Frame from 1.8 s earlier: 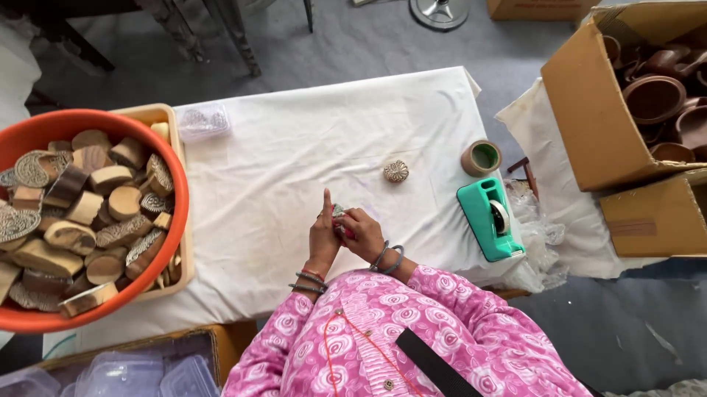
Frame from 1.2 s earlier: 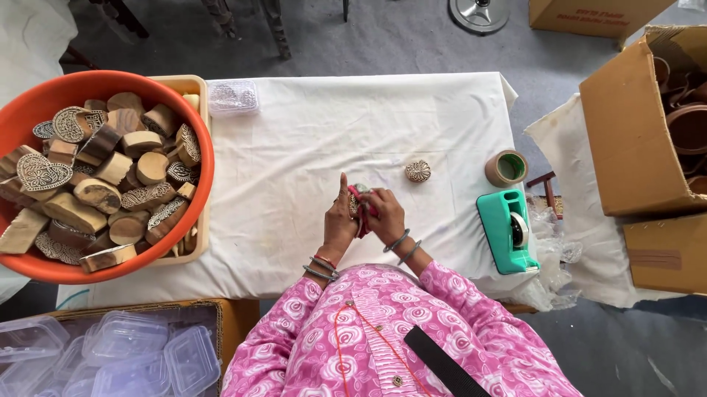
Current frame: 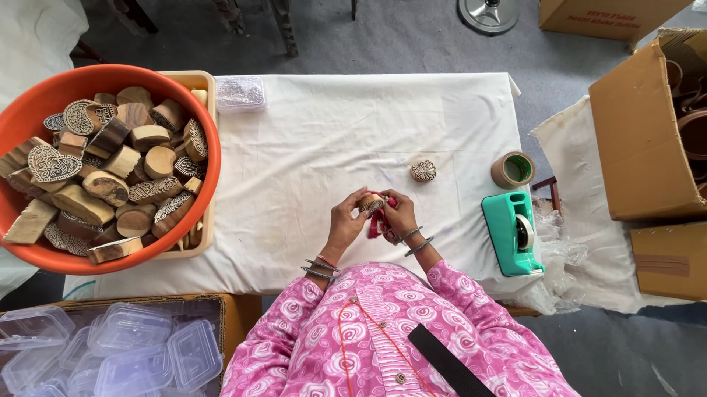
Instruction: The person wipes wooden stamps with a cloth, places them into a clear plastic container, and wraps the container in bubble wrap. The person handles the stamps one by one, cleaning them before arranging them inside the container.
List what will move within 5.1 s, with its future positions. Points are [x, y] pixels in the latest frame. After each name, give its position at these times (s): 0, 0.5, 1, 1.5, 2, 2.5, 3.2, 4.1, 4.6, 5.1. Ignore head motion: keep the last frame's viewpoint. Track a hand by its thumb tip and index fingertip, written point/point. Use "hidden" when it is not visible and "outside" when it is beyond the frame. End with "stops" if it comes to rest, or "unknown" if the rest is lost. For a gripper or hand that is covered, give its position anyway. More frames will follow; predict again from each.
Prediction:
heart-shaped carved wooden stamp: [370, 203] [359, 203] [365, 193] [365, 181] [379, 185] [374, 182] [370, 186] [374, 188] [358, 190] [356, 191]
red and grey patterned cloth: [381, 222] [393, 198] [381, 211] [378, 202] [380, 214] [383, 202] [381, 208] [380, 215] [370, 214] [367, 212]
left hand: [369, 211]/[365, 186] [358, 205]/[350, 188] [359, 195]/[364, 187] [362, 184]/[365, 176] [377, 193]/[368, 167] [371, 184]/[364, 180] [373, 190]/[366, 176] [367, 187]/[369, 183] [350, 180]/[367, 187] [345, 180]/[367, 188]
right hand: [381, 200]/[377, 196] [402, 184]/[404, 177] [375, 196]/[378, 188] [380, 194]/[379, 181] [379, 199]/[386, 183] [386, 189]/[388, 176] [372, 202]/[383, 177] [380, 196]/[380, 179] [368, 207]/[367, 193] [369, 204]/[367, 193]

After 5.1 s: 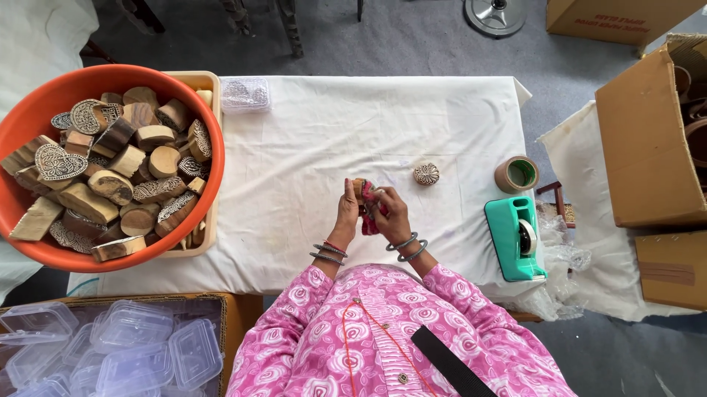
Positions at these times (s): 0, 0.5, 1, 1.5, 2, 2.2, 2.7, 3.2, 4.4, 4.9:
heart-shaped carved wooden stamp: [359, 191] [366, 194] [372, 195] [373, 194] [359, 193] [360, 194] [355, 193] [358, 195] [372, 196] [378, 204]
red and grey patterned cloth: [370, 212] [381, 207] [382, 217] [382, 212] [362, 214] [365, 213] [377, 235] [365, 217] [397, 229] [390, 220]
left hand: [348, 180]/[370, 188] [355, 184]/[372, 193] [361, 183]/[367, 184] [364, 183]/[375, 178] [345, 178]/[360, 186] [348, 180]/[363, 187] [339, 177]/[354, 182] [346, 179]/[364, 190] [368, 192]/[373, 187] [376, 201]/[381, 189]
right hand: [372, 205]/[370, 194] [386, 192]/[389, 183] [375, 199]/[376, 187] [381, 192]/[387, 191] [364, 221]/[358, 204] [375, 210]/[369, 195] [381, 225]/[372, 211] [370, 222]/[361, 206] [386, 215]/[388, 205] [393, 197]/[382, 191]

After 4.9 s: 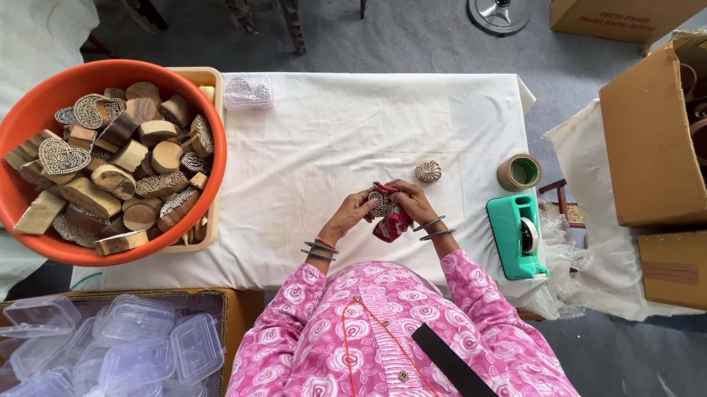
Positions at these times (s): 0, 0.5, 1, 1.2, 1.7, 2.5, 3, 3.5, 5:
heart-shaped carved wooden stamp: [379, 203] [371, 199] [374, 193] [376, 194] [372, 190] [375, 184] [375, 192] [399, 187] [422, 150]
red and grey patterned cloth: [391, 219] [393, 213] [397, 214] [381, 220] [390, 213] [368, 239] [395, 238] stops
left hand: [377, 200]/[382, 187] [371, 195]/[365, 174] [369, 191]/[372, 182] [370, 191]/[373, 185] [366, 189]/[369, 177] [370, 188]/[367, 181] [369, 194]/[365, 185] [363, 203]/[360, 196] [315, 233]/[318, 229]
right hand: [394, 196]/[383, 190] [402, 193]/[395, 185] [398, 201]/[396, 190] [377, 204]/[384, 183] [397, 191]/[396, 184] [365, 220]/[364, 208] [385, 209]/[391, 179] [394, 198]/[407, 179] [410, 175]/[417, 152]

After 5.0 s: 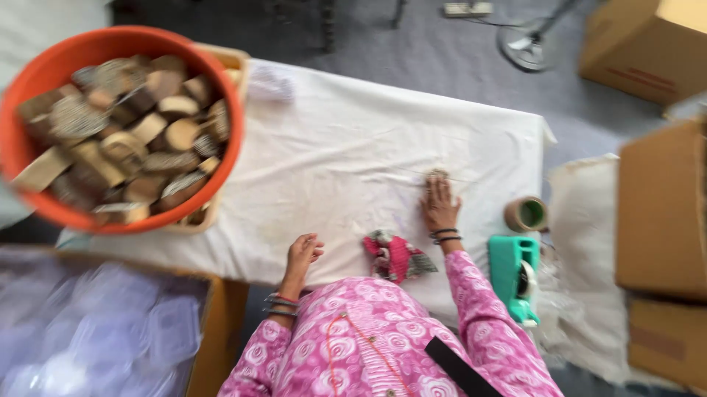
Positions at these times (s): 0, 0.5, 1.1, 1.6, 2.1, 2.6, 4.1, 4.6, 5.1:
red and grey patterned cloth: [394, 257] [378, 246] [394, 261] [384, 260] [405, 220] [379, 219] [377, 245] [399, 231] [369, 244]
clear plastic container with hinged lid: [172, 333] [172, 333] [173, 325] [184, 305] [373, 214] [388, 223] [389, 218] stops
left hand: [315, 238]/[318, 234] [173, 278]/[179, 275] [207, 322]/[154, 318] [204, 306]/[182, 293] [354, 204]/[360, 197] [370, 211]/[381, 205] [374, 204]/[383, 200] [382, 214]/[384, 193] [369, 203]/[375, 188]
right hand: [421, 198]/[432, 177] [379, 260]/[380, 233] [386, 268]/[391, 244] [385, 269]/[382, 246] [413, 222]/[421, 206] [374, 218]/[381, 201] [374, 244]/[373, 226] [404, 217]/[395, 213] [363, 248]/[368, 232]

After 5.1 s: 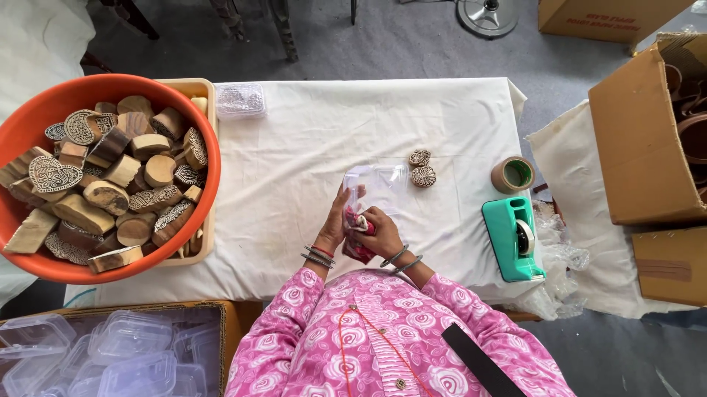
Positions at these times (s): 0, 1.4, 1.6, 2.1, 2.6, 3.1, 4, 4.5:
red and grey patterned cloth: [358, 230] [365, 198] [363, 201] [373, 217] [392, 215] [371, 226] [357, 225] [361, 228]
clear plastic container with hinged lid: [373, 198] [370, 213] [370, 212] [370, 212] [367, 212] [372, 203] [362, 194] [360, 188]
left hand: [347, 190]/[353, 176] [357, 222]/[361, 198] [355, 218]/[360, 196] [347, 216]/[352, 190] [346, 212]/[351, 189] [356, 200]/[357, 193] [340, 193]/[348, 197] [340, 193]/[345, 193]
right hand: [352, 234]/[354, 219] [364, 198]/[359, 181] [366, 198]/[359, 181] [373, 224]/[362, 212] [391, 210]/[389, 195] [364, 217]/[362, 205] [353, 227]/[347, 211] [358, 209]/[353, 207]

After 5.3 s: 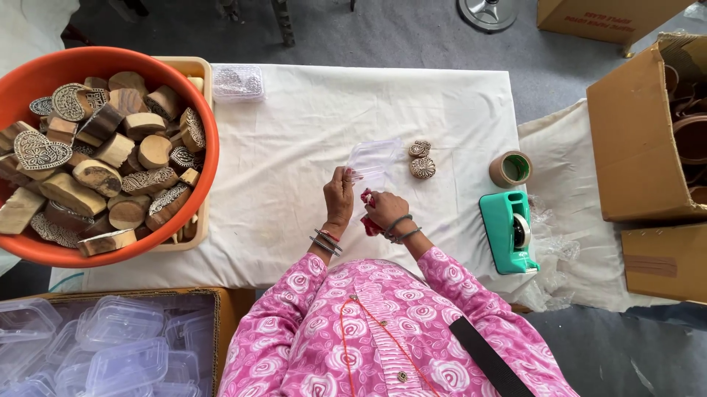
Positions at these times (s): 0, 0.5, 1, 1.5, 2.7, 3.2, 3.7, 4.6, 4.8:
red and grey patterned cloth: [370, 213] [376, 226] [379, 192] [392, 188] [385, 207] [391, 206] [374, 193] [355, 193] [345, 200]
clear plastic container with hinged lid: [372, 171] [336, 165] [344, 171] [357, 178] [386, 180] [342, 163] [356, 170] [358, 201] [353, 206]
left hand: [349, 168]/[351, 172] [306, 163]/[316, 162] [322, 176]/[331, 177] [330, 169]/[340, 172] [358, 166]/[366, 162] [317, 166]/[319, 166] [355, 183]/[350, 179] [350, 181]/[355, 179] [349, 185]/[356, 180]
right hand: [367, 205]/[372, 196] [369, 222]/[363, 215] [379, 196]/[382, 176] [403, 176]/[407, 164] [392, 194]/[379, 184] [398, 184]/[387, 184] [371, 202]/[381, 183] [364, 203]/[356, 186] [349, 213]/[340, 194]

